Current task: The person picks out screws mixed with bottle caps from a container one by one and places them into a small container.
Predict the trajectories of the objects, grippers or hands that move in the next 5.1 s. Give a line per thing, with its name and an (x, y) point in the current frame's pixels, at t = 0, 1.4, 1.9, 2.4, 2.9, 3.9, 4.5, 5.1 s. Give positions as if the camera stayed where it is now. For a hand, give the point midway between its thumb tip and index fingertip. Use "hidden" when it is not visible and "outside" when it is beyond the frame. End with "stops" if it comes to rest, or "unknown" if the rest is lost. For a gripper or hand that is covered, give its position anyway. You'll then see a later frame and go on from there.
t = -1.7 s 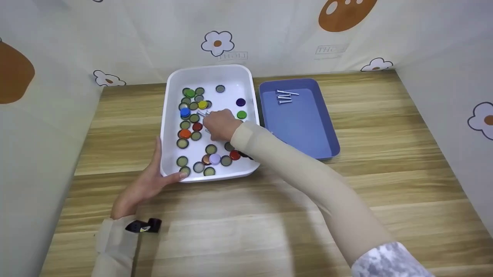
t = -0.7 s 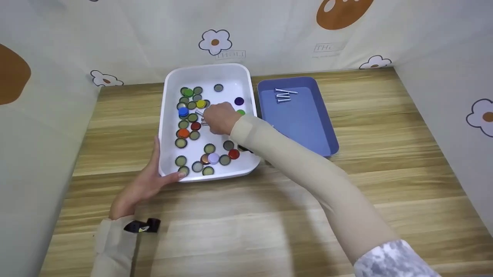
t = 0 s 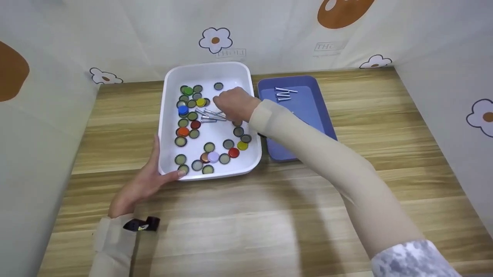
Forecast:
short silver screw: hidden (250, 90) (261, 92) (269, 95) (276, 103) (284, 105) stops
right hand: (222, 113) (250, 92) (262, 92) (271, 96) (278, 102) (287, 106) stops

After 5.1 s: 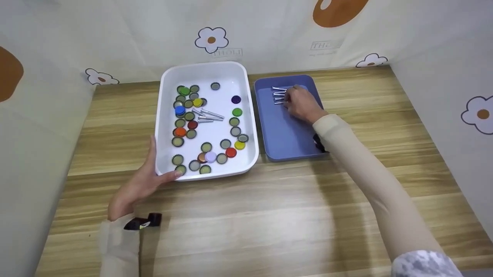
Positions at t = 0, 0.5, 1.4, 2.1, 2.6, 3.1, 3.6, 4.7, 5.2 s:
right hand: (283, 105) (278, 105) (262, 105) (245, 102) (228, 102) (218, 101) (215, 100) (208, 105) (213, 110)

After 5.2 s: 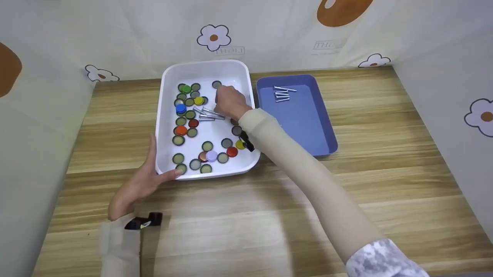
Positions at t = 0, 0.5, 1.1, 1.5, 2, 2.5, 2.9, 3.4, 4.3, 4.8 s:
long silver screw: (214, 112) (214, 112) (214, 109) (215, 110) (216, 110) (215, 107) (213, 106) (217, 102) (251, 90) (258, 90)
right hand: (215, 109) (216, 110) (218, 111) (219, 114) (219, 114) (221, 107) (220, 109) (223, 104) (255, 91) (262, 92)

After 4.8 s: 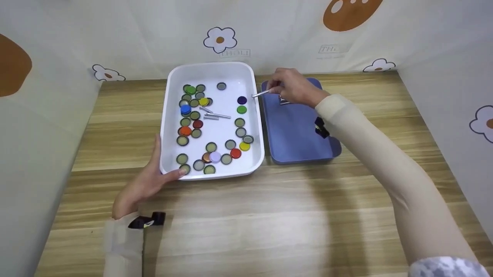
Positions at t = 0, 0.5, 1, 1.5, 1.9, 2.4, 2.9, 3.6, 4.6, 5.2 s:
long silver screw: (263, 92) (271, 94) (280, 98) (284, 104) (286, 106) (290, 107) (291, 107) (290, 104) hidden hidden
right hand: (267, 94) (276, 96) (284, 100) (288, 106) (290, 108) (293, 108) (293, 109) (289, 106) (273, 102) (254, 104)

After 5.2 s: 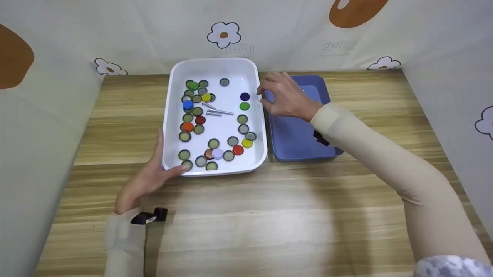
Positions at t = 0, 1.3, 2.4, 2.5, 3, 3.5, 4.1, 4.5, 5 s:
right hand: (257, 100) (233, 103) (218, 100) (218, 100) (216, 101) (218, 103) (226, 114) stops

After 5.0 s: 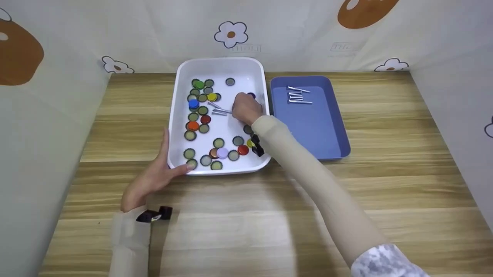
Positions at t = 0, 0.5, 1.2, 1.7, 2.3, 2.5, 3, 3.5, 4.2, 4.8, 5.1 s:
long silver screw: (227, 112) (227, 112) (227, 106) (228, 100) (240, 93) (243, 93) (253, 95) (266, 95) (280, 98) (294, 100) (297, 102)
right hand: (234, 113) (233, 113) (234, 105) (236, 101) (246, 94) (250, 94) (260, 95) (272, 98) (284, 101) (298, 103) (302, 104)

